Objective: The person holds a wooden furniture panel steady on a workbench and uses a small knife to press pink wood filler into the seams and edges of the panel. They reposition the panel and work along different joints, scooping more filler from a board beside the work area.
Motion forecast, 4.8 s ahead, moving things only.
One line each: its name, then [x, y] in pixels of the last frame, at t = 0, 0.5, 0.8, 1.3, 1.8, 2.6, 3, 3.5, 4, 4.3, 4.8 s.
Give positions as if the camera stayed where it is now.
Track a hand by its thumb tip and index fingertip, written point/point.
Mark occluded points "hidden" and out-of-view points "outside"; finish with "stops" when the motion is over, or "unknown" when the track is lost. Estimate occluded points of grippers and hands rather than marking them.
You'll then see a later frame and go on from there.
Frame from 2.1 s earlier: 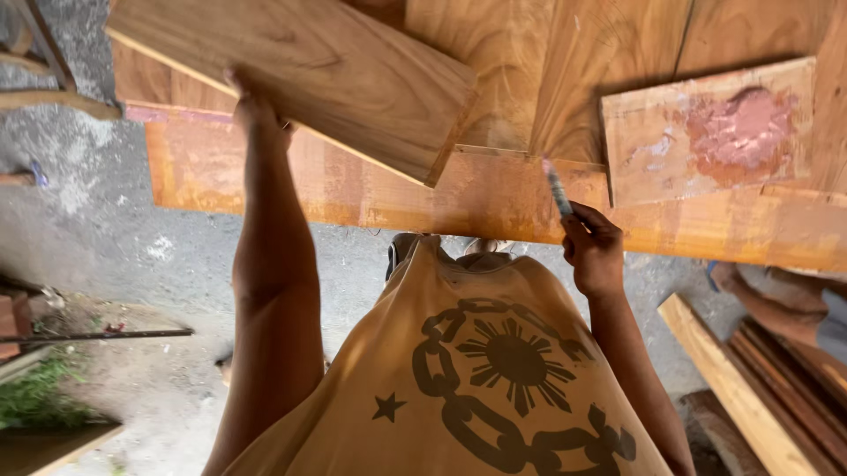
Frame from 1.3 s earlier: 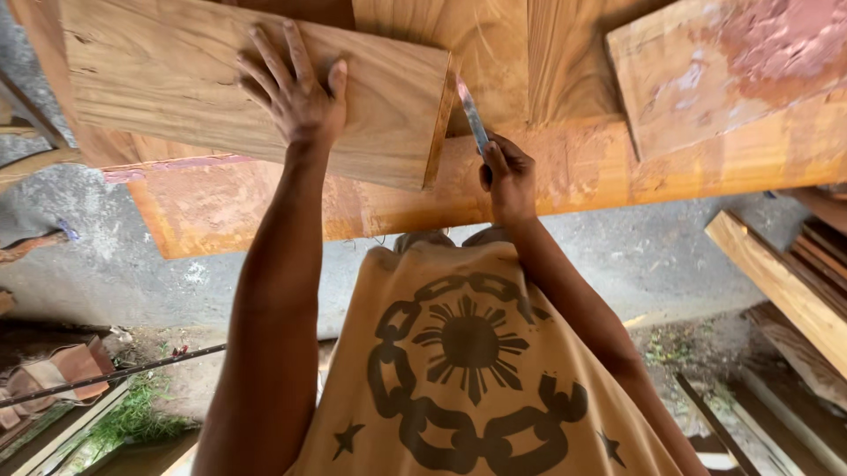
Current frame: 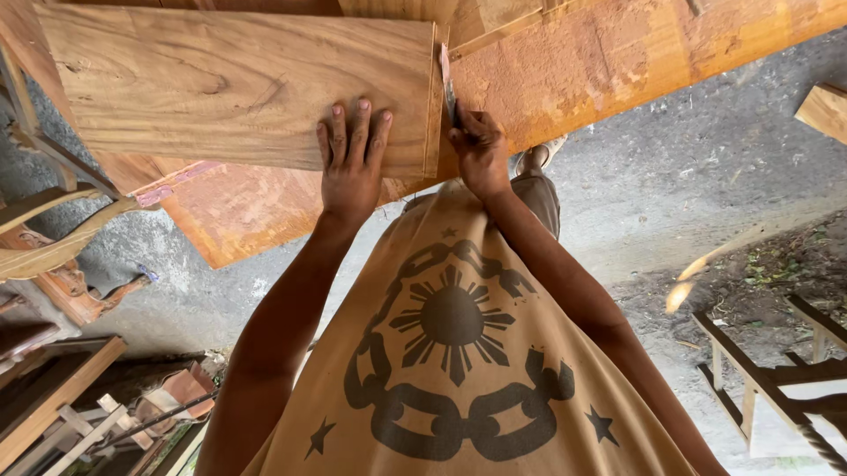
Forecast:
long wooden panel: [249, 90] [243, 92] [239, 94] [239, 108] [271, 106] [298, 114] [306, 116] [300, 115] [315, 114] [318, 115] [308, 109]
small knife: [449, 93] [467, 127] [468, 122] [435, 102] [464, 94] [445, 126] [458, 137] [477, 140] [467, 147] [437, 151] [477, 60]
left hand: [363, 153]/[385, 114] [370, 157]/[385, 115] [359, 164]/[361, 119] [340, 141]/[341, 102] [342, 138]/[339, 102] [339, 142]/[337, 103] [340, 139]/[339, 102] [336, 137]/[334, 103] [336, 136]/[340, 100] stops
right hand: [451, 132]/[453, 100] [479, 166]/[480, 135] [479, 151]/[477, 130] [453, 121]/[453, 114] [489, 112]/[481, 95] [473, 144]/[460, 125] [482, 154]/[465, 136] [505, 158]/[487, 140] [493, 155]/[491, 149] [479, 172]/[461, 155] [510, 68]/[492, 54]

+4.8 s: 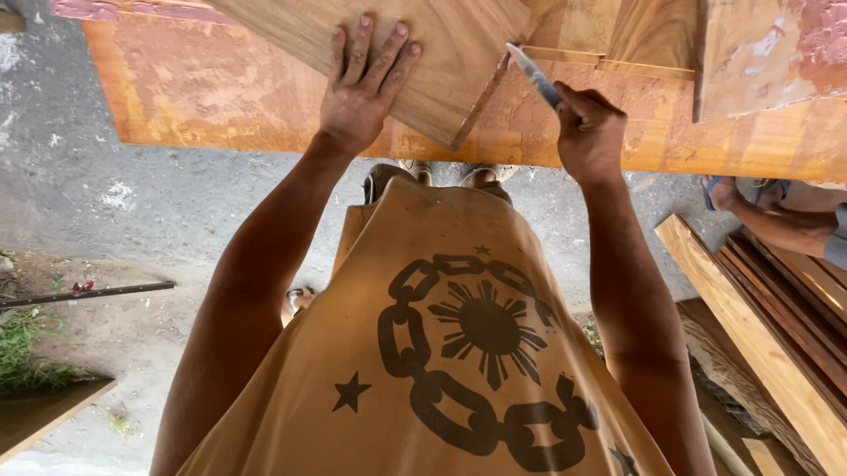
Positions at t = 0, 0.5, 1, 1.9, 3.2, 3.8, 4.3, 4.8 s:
long wooden panel: [371, 37] [392, 46] [402, 49] [402, 41] [392, 29] [402, 35] [403, 32] [413, 35]
small knife: [543, 83] [539, 97] [533, 115] [581, 71] [583, 63] [593, 60] [596, 54] [593, 49]
left hand: [381, 83]/[412, 48] [386, 76]/[418, 47] [394, 75]/[425, 45] [399, 70]/[431, 42] [406, 70]/[436, 41] [410, 72]/[438, 40] [414, 65]/[446, 37] [417, 67]/[451, 36]
right hand: [564, 104]/[558, 86] [567, 107]/[560, 91] [553, 132]/[542, 121] [603, 87]/[597, 71] [591, 98]/[591, 76] [608, 92]/[606, 71] [606, 87]/[606, 63] [613, 78]/[604, 58]

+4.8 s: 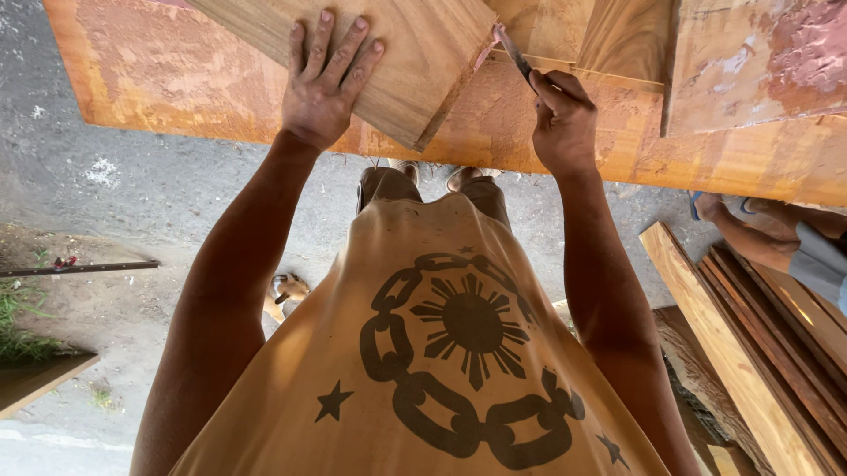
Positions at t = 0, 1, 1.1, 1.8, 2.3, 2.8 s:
long wooden panel: [344, 40] [331, 31] [333, 26] outside outside outside
small knife: [523, 65] [503, 119] [507, 124] [504, 117] [741, 121] [846, 94]
left hand: [352, 71]/[381, 43] [361, 80]/[395, 50] [364, 78]/[397, 51] [369, 78]/[401, 45] [386, 81]/[390, 6] [449, 76]/outside
right hand: [543, 95]/[532, 75] [530, 141]/[518, 128] [523, 155]/[518, 134] [528, 147]/[516, 126] [741, 145]/[743, 128] outside/[842, 91]

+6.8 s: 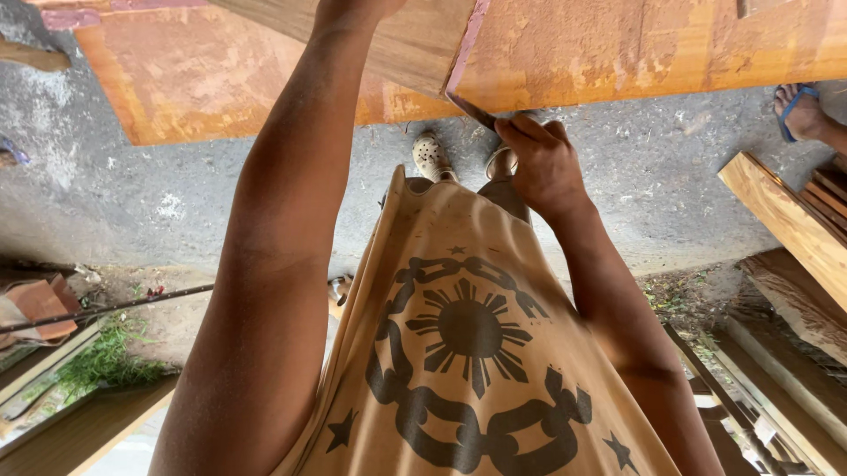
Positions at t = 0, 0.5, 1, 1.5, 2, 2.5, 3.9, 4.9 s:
small knife: [479, 115] [488, 102] [645, 91] outside outside [762, 14] [428, 133] [426, 111]
right hand: [520, 145]/[502, 121] [519, 135]/[510, 113] [655, 109]/[642, 92] outside outside [753, 63]/[759, 27] [420, 172]/[420, 160] [427, 137]/[418, 127]

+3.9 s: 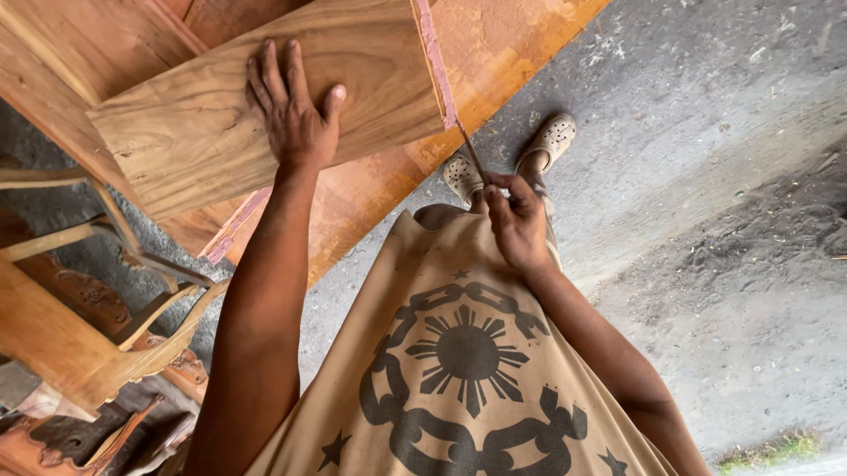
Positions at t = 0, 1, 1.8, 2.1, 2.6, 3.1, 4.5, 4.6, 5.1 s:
long wooden panel: [275, 108] [270, 99] [271, 98] [270, 101] [257, 106] [248, 105] [264, 98] stops
small knife: [474, 156] [457, 141] [449, 108] [446, 106] outside hidden [439, 90] [437, 97] [442, 91]
right hand: [488, 191]/[483, 181] [471, 160]/[460, 157] [468, 137]/[455, 126] [462, 132]/[454, 112] [555, 12]/[543, 7] outside [455, 124]/[449, 101] [450, 129]/[446, 105] [461, 125]/[450, 108]

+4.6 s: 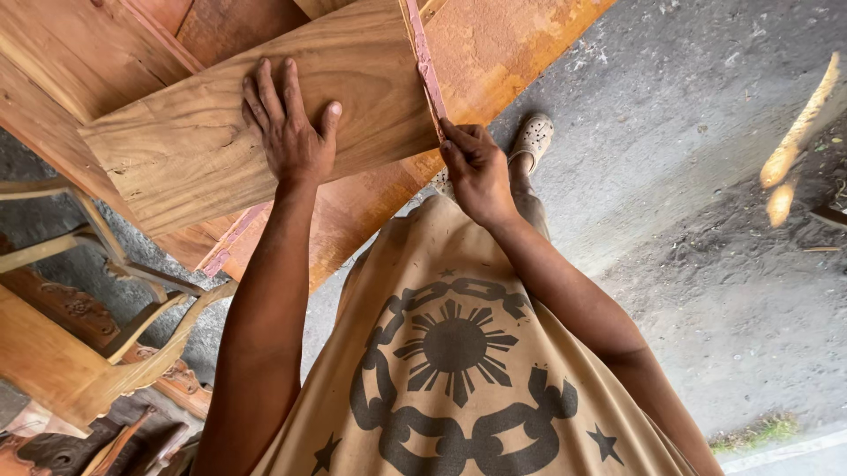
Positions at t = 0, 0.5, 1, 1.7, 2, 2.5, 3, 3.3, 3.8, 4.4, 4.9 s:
long wooden panel: [265, 114] [263, 111] [261, 111] [261, 111] [260, 110] [263, 110] [256, 113] [253, 118] [242, 131] [251, 130] [247, 101]
small knife: [435, 112] [440, 107] [430, 76] [428, 68] [424, 67] [430, 51] [416, 44] [426, 13] [454, 57] outside outside
left hand: [340, 103]/[285, 60] [337, 106]/[285, 60] [337, 104]/[284, 58] [337, 106]/[286, 60] [338, 107]/[284, 60] [338, 104]/[284, 59] [339, 105]/[284, 60] [341, 98]/[287, 53] [345, 117]/[320, 95] [290, 137]/[292, 129] [254, 114]/[235, 114]
right hand: [448, 143]/[444, 120] [460, 139]/[448, 122] [444, 105]/[439, 88] [437, 85]/[429, 61] [438, 100]/[430, 75] [445, 74]/[428, 57] [433, 71]/[418, 49] [447, 40]/[427, 19] [478, 67]/[453, 50] outside outside

